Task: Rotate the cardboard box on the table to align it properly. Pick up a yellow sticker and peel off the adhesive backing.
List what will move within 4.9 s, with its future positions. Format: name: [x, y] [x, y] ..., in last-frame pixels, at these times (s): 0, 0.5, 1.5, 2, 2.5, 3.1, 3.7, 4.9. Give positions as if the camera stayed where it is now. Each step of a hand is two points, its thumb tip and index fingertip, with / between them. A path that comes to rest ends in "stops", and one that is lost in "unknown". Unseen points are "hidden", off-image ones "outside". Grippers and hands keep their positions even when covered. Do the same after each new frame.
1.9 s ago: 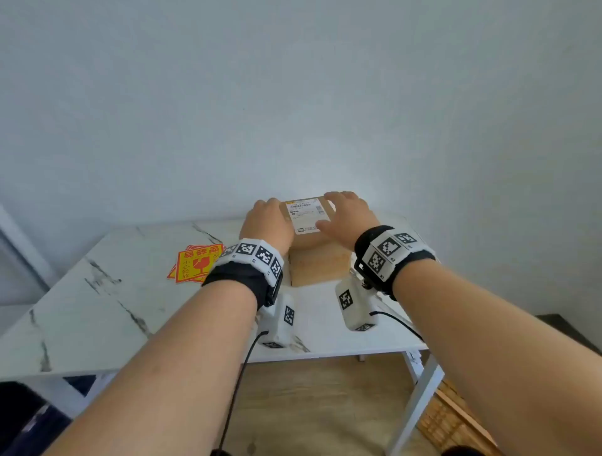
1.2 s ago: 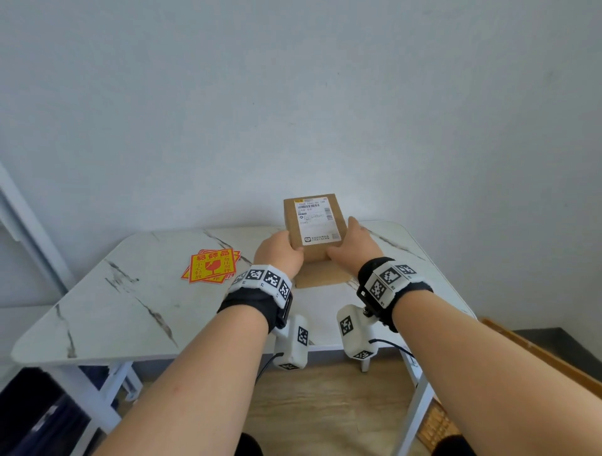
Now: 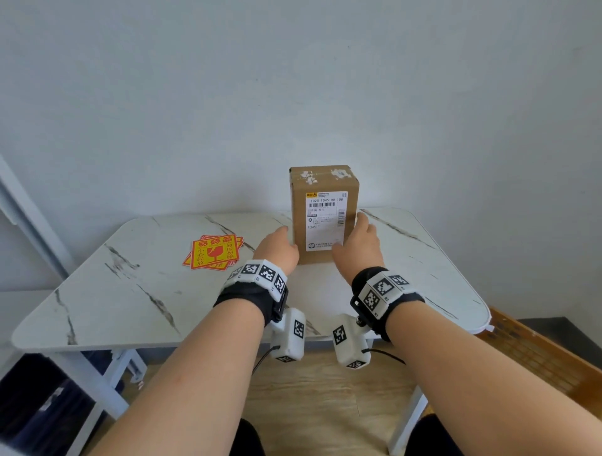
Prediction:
yellow fragile sticker: [214, 251] [214, 251] [221, 245] [237, 250] [309, 288] [325, 283] [310, 285] [306, 289]
left hand: [290, 242]/[285, 226] [202, 265]/[205, 260] [208, 287]/[219, 268] [215, 236]/[213, 220] [284, 278]/[284, 274] [299, 276]/[302, 273] [285, 283]/[287, 282] [294, 297]/[294, 298]
right hand: [342, 245]/[355, 218] [270, 213]/[260, 203] [239, 253]/[245, 243] [267, 240]/[249, 238] [322, 261]/[306, 256] [336, 262]/[331, 242] [321, 293]/[313, 288] [328, 294]/[320, 297]

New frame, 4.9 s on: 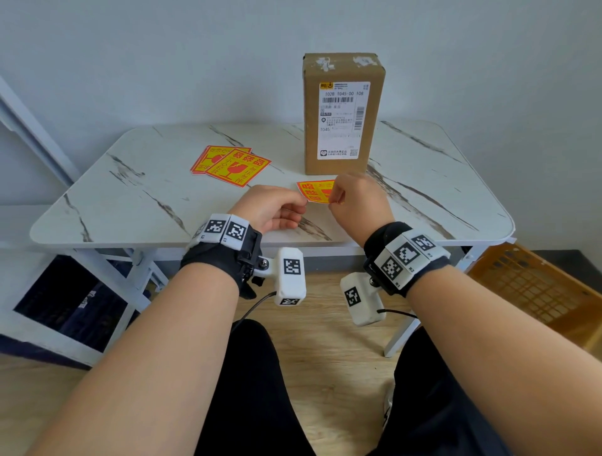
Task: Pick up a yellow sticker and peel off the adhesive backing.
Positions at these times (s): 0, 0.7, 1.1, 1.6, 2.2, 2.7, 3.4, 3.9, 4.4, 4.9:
yellow fragile sticker: [319, 192] [318, 191] [316, 190] [319, 182] [319, 184] [321, 184] [320, 177] [331, 172] [357, 161] [348, 151]
white sticker backing paper: hidden hidden hidden hidden hidden hidden [305, 194] [290, 181] [265, 189] [296, 179]
left hand: [305, 202]/[305, 204] [306, 200]/[306, 205] [304, 198]/[305, 202] [309, 197]/[311, 201] [308, 200]/[310, 206] [307, 200]/[310, 206] [298, 201]/[299, 209] [260, 190]/[251, 196] [234, 187]/[232, 202] [261, 158]/[265, 156]
right hand: [341, 202]/[333, 204] [338, 200]/[332, 203] [336, 203]/[328, 204] [317, 201]/[312, 203] [317, 206]/[312, 209] [319, 202]/[313, 206] [329, 189]/[326, 194] [368, 165]/[361, 169] [397, 157]/[391, 155] [372, 141]/[366, 144]

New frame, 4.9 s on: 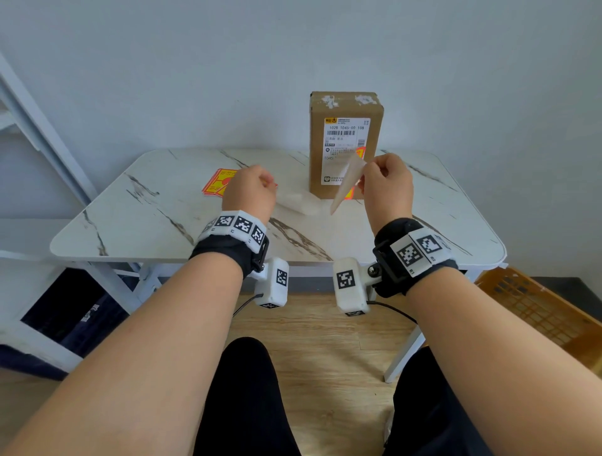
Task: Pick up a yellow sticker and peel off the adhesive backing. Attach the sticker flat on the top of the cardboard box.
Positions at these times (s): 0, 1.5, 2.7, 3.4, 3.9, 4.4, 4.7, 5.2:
yellow fragile sticker: [350, 179] [352, 97] [347, 93] [346, 94] [347, 97] [346, 100] stops
left hand: [269, 183]/[273, 180] [326, 111]/[328, 111] [324, 92]/[303, 78] [326, 97]/[307, 78] [322, 91]/[332, 86] [322, 98]/[340, 92] [320, 101]/[337, 89] [324, 100]/[333, 87]
right hand: [372, 171]/[366, 173] [382, 116]/[390, 104] [376, 95]/[380, 83] [374, 98]/[376, 86] [364, 102]/[369, 88] [374, 90]/[364, 87] [369, 94]/[351, 93] [358, 92]/[347, 87]

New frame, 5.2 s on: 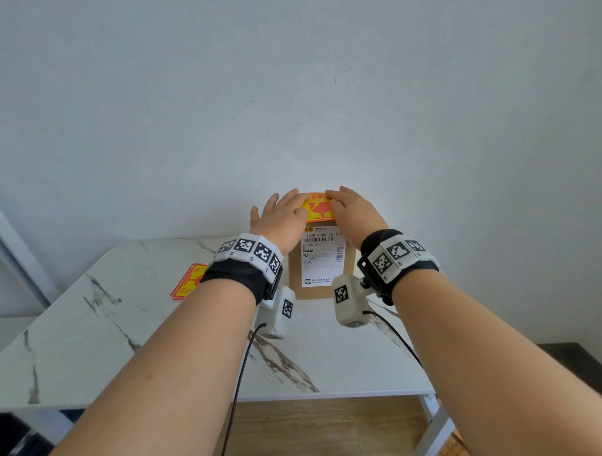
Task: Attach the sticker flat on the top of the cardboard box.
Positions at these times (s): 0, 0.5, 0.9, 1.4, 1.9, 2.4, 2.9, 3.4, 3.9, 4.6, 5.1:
cardboard box with shipping label: [322, 247] [322, 248] [324, 250] [326, 250] [325, 252] [327, 252] [327, 250] [327, 248] [322, 247] [319, 226] [312, 213]
yellow fragile sticker: [319, 207] [322, 210] [327, 216] [326, 221] [324, 227] [326, 228] [328, 220] [327, 216] [320, 208] [320, 189] [311, 180]
left hand: [300, 207]/[309, 191] [318, 211]/[310, 195] [322, 221]/[311, 197] [327, 235]/[312, 200] [331, 248]/[313, 199] [332, 248]/[318, 195] [331, 236]/[317, 196] [325, 235]/[307, 193] [311, 218]/[290, 200] [297, 213]/[295, 229] [296, 214]/[298, 212]
right hand: [334, 199]/[322, 191] [345, 203]/[341, 190] [337, 224]/[346, 196] [345, 220]/[346, 199] [345, 208]/[322, 197] [349, 215]/[337, 195] [344, 228]/[349, 202] [350, 226]/[355, 198] [347, 212]/[340, 217] [330, 230]/[344, 226] [331, 226]/[336, 216]

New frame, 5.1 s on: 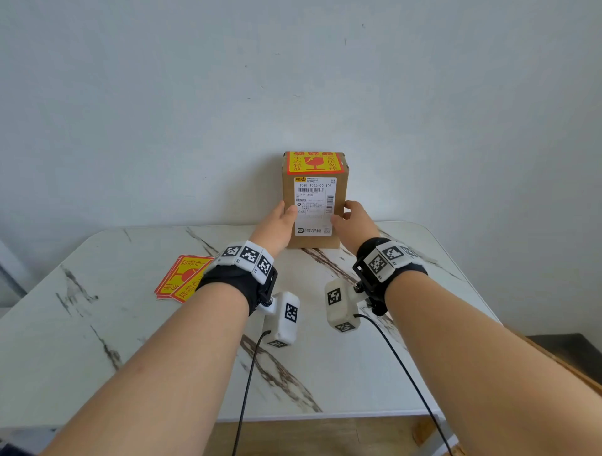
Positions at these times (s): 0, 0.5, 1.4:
white sticker backing paper: hidden [283, 308] [310, 291]
left hand: [297, 202]/[298, 200] [267, 258]/[278, 250] [284, 291]/[292, 279]
right hand: [336, 216]/[342, 204] [336, 225]/[337, 227] [327, 283]/[324, 281]

